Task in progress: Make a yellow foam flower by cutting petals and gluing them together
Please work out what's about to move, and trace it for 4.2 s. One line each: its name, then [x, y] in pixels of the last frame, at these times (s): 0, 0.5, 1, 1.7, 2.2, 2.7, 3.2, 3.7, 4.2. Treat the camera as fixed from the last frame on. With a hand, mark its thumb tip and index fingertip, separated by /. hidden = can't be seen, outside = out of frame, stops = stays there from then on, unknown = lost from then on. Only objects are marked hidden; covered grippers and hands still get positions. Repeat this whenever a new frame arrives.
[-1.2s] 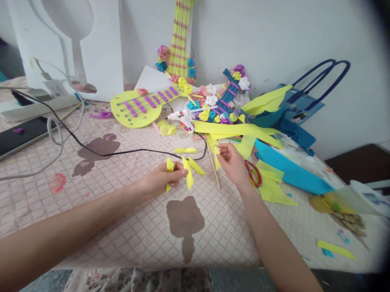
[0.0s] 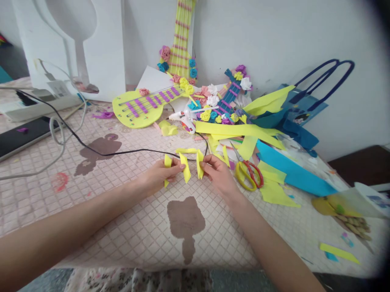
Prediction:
bunch of yellow petals: [185, 169] [185, 172] [187, 171] [187, 173] [190, 172] [180, 178] [180, 180] [188, 173] [185, 168]
yellow petal: [168, 165] [169, 166] [170, 166] [171, 168] [171, 173] hidden hidden hidden hidden
yellow petal: [200, 165] [191, 171] hidden hidden hidden hidden hidden hidden hidden
left hand: [188, 167]/[181, 171] [189, 169]/[181, 173] [190, 170]/[186, 174] [189, 173]/[187, 176] [182, 155]/[190, 167] [178, 150]/[197, 163] [179, 153]/[194, 160] [185, 158]/[191, 164] [189, 170]/[183, 169]
right hand: [201, 163]/[202, 164] [194, 169]/[195, 169] [190, 170]/[195, 170] [189, 171]/[191, 171] [193, 169]/[196, 170] [184, 175]/[187, 175] [182, 176]/[185, 176] [191, 168]/[194, 169] [188, 172]/[191, 168]

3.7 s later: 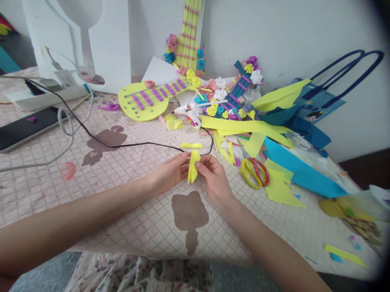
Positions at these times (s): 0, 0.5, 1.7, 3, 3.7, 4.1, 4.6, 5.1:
left hand: [191, 152]/[196, 159] [195, 164]/[189, 163] [193, 166]/[191, 158] [194, 165]/[191, 168] stops

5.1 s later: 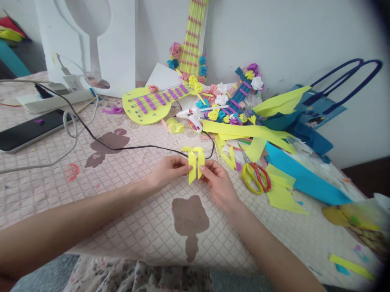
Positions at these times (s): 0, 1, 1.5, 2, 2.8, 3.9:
bunch of yellow petals: [195, 166] [193, 167] [192, 172] [188, 171] [190, 173] [187, 172]
left hand: [194, 169]/[191, 171] [195, 172]/[190, 167] [189, 172]/[192, 172] stops
right hand: [201, 167]/[202, 168] [198, 172]/[200, 170] [197, 175]/[193, 173] [195, 175]/[187, 172] [212, 159]/[199, 154] [194, 174]/[188, 174]

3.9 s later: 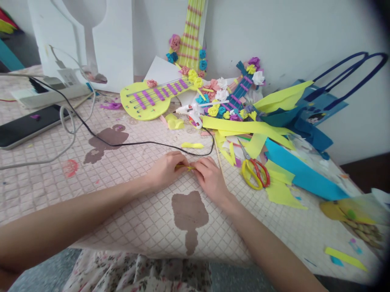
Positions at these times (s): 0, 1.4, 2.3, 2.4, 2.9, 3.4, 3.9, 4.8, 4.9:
right hand: [194, 170]/[187, 170] [202, 160]/[196, 155] [191, 170]/[188, 167] [192, 169]/[189, 170] [194, 169]/[191, 170] [196, 169]/[191, 169] [196, 169]/[193, 169] [194, 171]/[193, 164] [193, 171]/[193, 165]

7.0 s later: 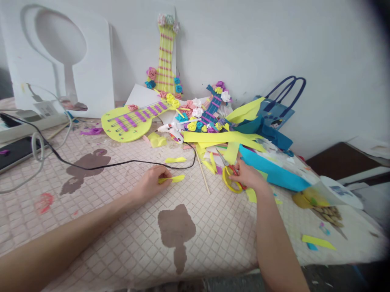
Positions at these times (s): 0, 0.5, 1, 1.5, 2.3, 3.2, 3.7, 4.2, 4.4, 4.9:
bunch of yellow petals: [174, 178] [173, 178] [173, 179] [173, 178] [175, 176] [168, 170] [172, 177] [172, 179] [172, 177] [173, 174]
red and yellow scissors: [232, 176] [215, 176] [215, 179] stops
small white wire spool: hidden hidden hidden [229, 165] [207, 164] [187, 174] [186, 185] [186, 186] [185, 185] [178, 187]
wide yellow strip: [232, 152] [232, 152] [230, 155] [250, 149] [229, 149] stops
left hand: [169, 180]/[169, 181] [169, 180]/[169, 180] [170, 180]/[169, 181] [170, 180]/[169, 180] [175, 179]/[172, 181] [169, 174]/[171, 172] [171, 180]/[175, 179] [172, 181]/[174, 179] [174, 180]/[174, 180] [172, 175]/[170, 176]
right hand: [230, 177]/[236, 171] [215, 176]/[220, 171] [229, 161]/[234, 160] [245, 154]/[249, 151] [216, 163]/[216, 165] [194, 176]/[190, 174] [190, 180]/[183, 176] [191, 179]/[191, 179] [189, 182]/[189, 183] [181, 183]/[178, 183]

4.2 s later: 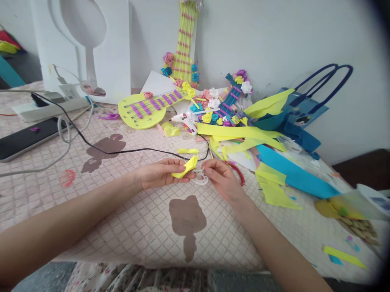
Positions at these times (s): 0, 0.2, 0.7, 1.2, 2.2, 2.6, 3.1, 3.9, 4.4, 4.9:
small white wire spool: [200, 177] [199, 175] [192, 177] hidden hidden hidden [188, 185] [188, 181] [186, 184] [188, 181]
right hand: [206, 170]/[205, 170] [204, 173]/[203, 174] [196, 173]/[193, 173] [192, 171]/[190, 172] [189, 174]/[187, 175] [190, 172]/[189, 174] [191, 173]/[191, 175] [190, 173]/[189, 176] [189, 175]/[193, 159] [193, 171]/[193, 165]

